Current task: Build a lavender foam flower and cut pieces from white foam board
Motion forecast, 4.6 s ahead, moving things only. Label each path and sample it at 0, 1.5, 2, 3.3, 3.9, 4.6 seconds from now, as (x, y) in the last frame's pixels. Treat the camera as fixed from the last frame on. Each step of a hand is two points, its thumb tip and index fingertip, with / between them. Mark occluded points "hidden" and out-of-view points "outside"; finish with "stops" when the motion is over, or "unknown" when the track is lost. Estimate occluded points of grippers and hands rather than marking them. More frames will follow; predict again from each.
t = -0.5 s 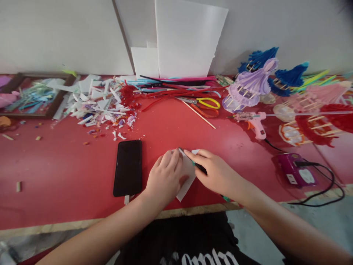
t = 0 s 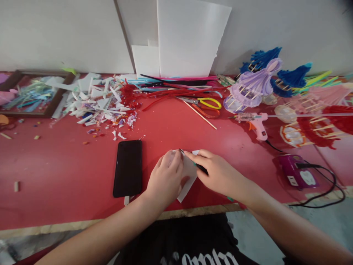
black and green craft knife: (202, 169) (229, 191) (218, 159) (195, 165) (195, 166) (212, 182)
white foam board piece: (186, 174) (183, 170) (182, 166) stops
thin white foam strip: hidden (212, 173) (201, 137) (200, 140) stops
left hand: (186, 175)/(182, 154) (185, 170)/(179, 151) (176, 171)/(170, 155) (179, 170)/(180, 154) stops
right hand: (200, 167)/(184, 150) (230, 191)/(212, 173) (213, 158)/(200, 141) (197, 165)/(183, 151) (196, 163)/(181, 149) (213, 184)/(198, 168)

